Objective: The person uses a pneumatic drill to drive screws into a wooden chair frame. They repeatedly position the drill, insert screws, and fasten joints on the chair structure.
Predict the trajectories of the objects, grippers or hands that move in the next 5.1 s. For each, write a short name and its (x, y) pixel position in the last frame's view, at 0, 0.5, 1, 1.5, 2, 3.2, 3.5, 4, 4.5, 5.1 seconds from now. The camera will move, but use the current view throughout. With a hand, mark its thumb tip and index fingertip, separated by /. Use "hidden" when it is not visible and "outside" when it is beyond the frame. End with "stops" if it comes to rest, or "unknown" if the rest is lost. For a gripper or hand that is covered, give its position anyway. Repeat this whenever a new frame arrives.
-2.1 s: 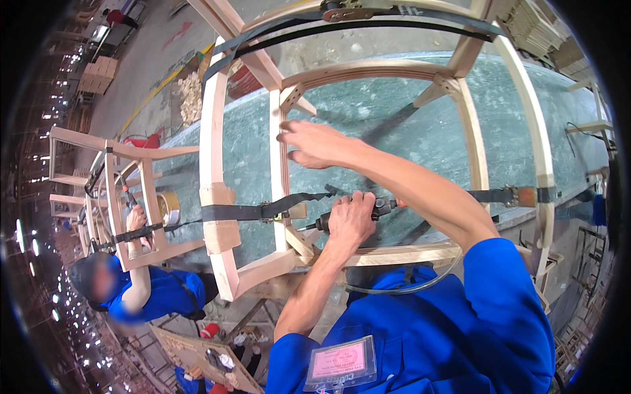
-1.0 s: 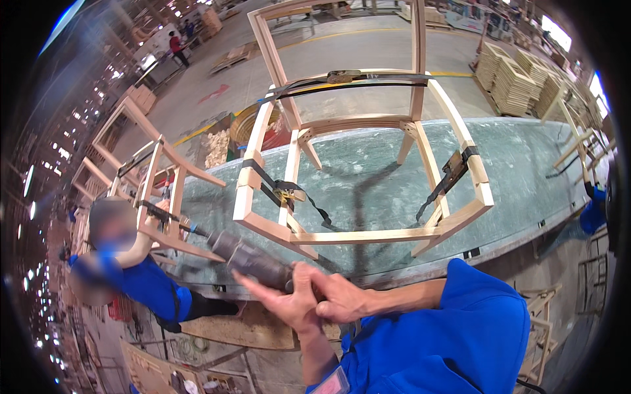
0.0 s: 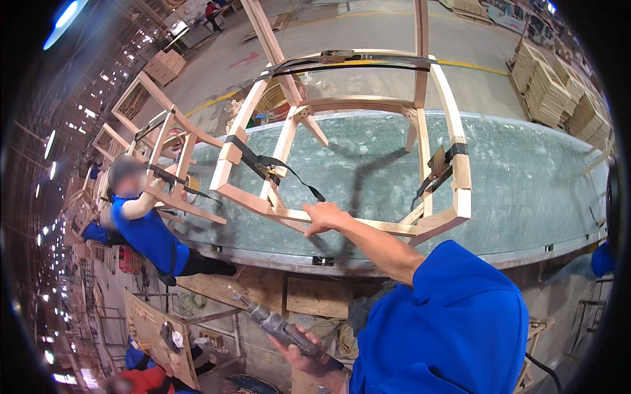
black pneumatic screwdriver with orange hose coupling: (281, 330) (255, 334) (244, 292) (283, 245) (296, 236) (311, 135) (308, 133) (308, 135) (307, 137) (319, 123)
wooden chair frame with ratchet straps: (353, 148) (344, 147) (321, 144) stops
left hand: (288, 347)/(266, 329) (259, 348)/(262, 334) (245, 314)/(250, 285) (287, 263)/(293, 252) (303, 249)/(304, 259) (323, 141)/(322, 129) (320, 137)/(321, 125) (318, 140)/(318, 129) (317, 142)/(316, 132) (324, 131)/(323, 119)
right hand: (306, 237)/(308, 213) (310, 233)/(301, 220) (248, 258)/(242, 225) (270, 215)/(257, 190) (286, 201)/(267, 174) (306, 135)/(298, 135) (298, 136)/(294, 135) (297, 137)/(293, 135) (296, 146)/(293, 144) (278, 137)/(279, 138)

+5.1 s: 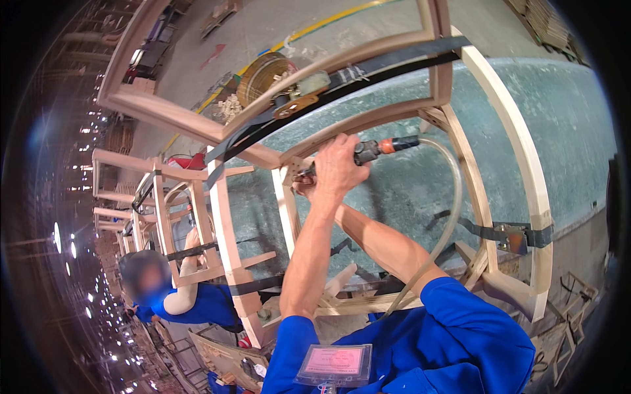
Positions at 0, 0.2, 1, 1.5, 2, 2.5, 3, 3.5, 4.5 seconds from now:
black pneumatic screwdriver with orange hose coupling: (345, 160) (327, 183) outside (413, 371) (422, 366) (413, 368) (400, 349) (405, 349) (405, 356)
left hand: (355, 169)/(348, 154) (352, 181)/(341, 165) outside (408, 371)/(404, 364) (422, 364)/(416, 359) (410, 363)/(407, 360) (406, 344)/(400, 344) (410, 343)/(405, 343) (402, 357)/(399, 350)
right hand: (293, 185)/(294, 184) (282, 200)/(285, 192) (359, 312)/(358, 308) (416, 300)/(418, 297) (379, 337)/(377, 335) (382, 380)/(382, 375) (400, 356)/(402, 349) (408, 354)/(411, 350) (345, 285)/(345, 281)

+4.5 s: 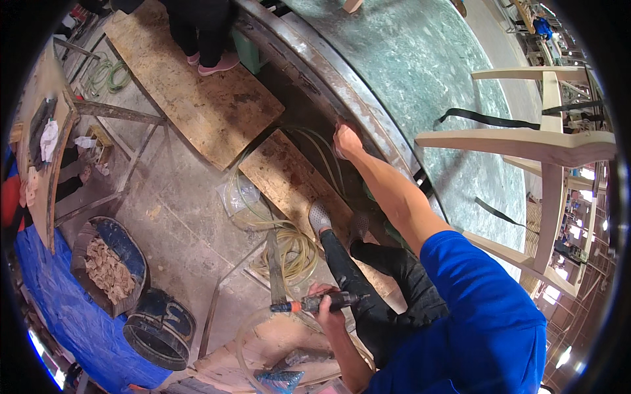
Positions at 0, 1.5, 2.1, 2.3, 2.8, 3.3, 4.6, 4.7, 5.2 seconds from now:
black pneumatic screwdriver with orange hose coupling: (327, 301) (359, 307) (367, 311) (364, 316) (329, 318) (264, 297) (273, 244) (281, 234) (282, 224)
left hand: (327, 299)/(315, 283) (345, 308)/(339, 291) (355, 311)/(350, 293) (356, 313)/(350, 297) (312, 317)/(306, 296) (236, 300)/(230, 276) (254, 254)/(256, 235) (265, 243)/(267, 226) (266, 230)/(270, 215)
right hand: (334, 126)/(334, 124) (394, 278)/(396, 272) (385, 282)/(383, 278) (383, 281)/(381, 279) (367, 226)/(366, 218) (314, 154)/(317, 150) (260, 112)/(257, 108) (255, 112)/(252, 108) (260, 128)/(260, 128)

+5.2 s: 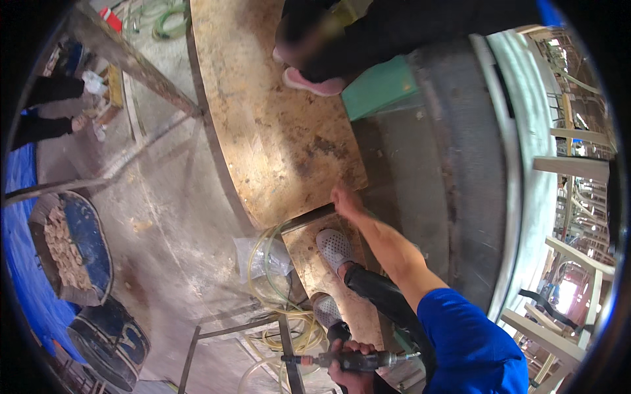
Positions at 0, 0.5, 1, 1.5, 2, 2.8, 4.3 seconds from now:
black pneumatic screwdriver with orange hose coupling: (355, 361) outside hidden hidden (576, 338) (573, 318) (578, 300)
left hand: (331, 362)/(338, 341) outside unknown
right hand: (338, 195)/(338, 194) (450, 381)/(447, 371) unknown

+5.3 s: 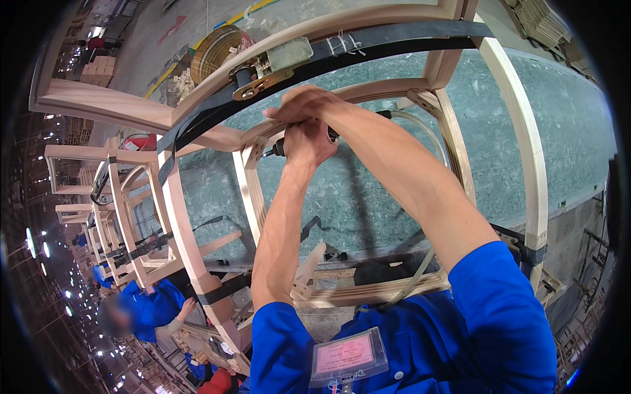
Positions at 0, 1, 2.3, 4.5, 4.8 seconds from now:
black pneumatic screwdriver with orange hose coupling: (308, 141) (309, 137) outside hidden hidden
silver pistol-grip pneumatic drill: hidden hidden hidden (373, 380) (385, 245)
left hand: (335, 130)/(324, 119) (336, 131)/(326, 116) (327, 368)/(294, 342) (381, 384)/(354, 383) (382, 253)/(389, 229)
right hand: (269, 109)/(292, 114) (269, 110)/(294, 111) outside (498, 168)/(491, 166) (481, 129)/(473, 105)

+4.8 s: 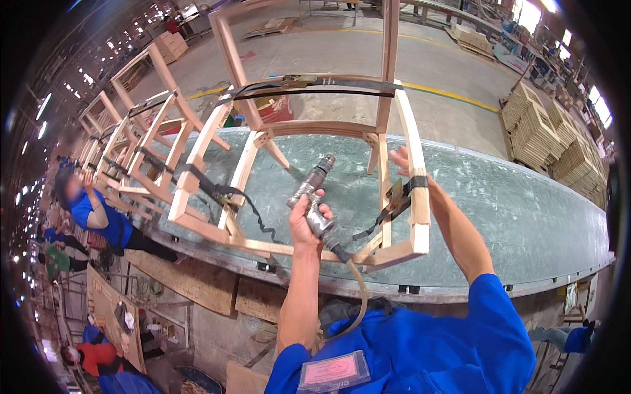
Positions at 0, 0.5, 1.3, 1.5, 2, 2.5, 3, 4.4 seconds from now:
silver pistol-grip pneumatic drill: (312, 191) (336, 171) (342, 167) (347, 166) stops
left hand: (307, 192)/(317, 184) (335, 169)/(339, 166) (344, 168)/(341, 164) (346, 166)/(344, 164) (345, 160)/(345, 158) stops
right hand: (396, 151)/(401, 148) (361, 155)/(384, 136) (368, 150)/(384, 135) (372, 151)/(387, 136) (379, 157)/(387, 135) stops

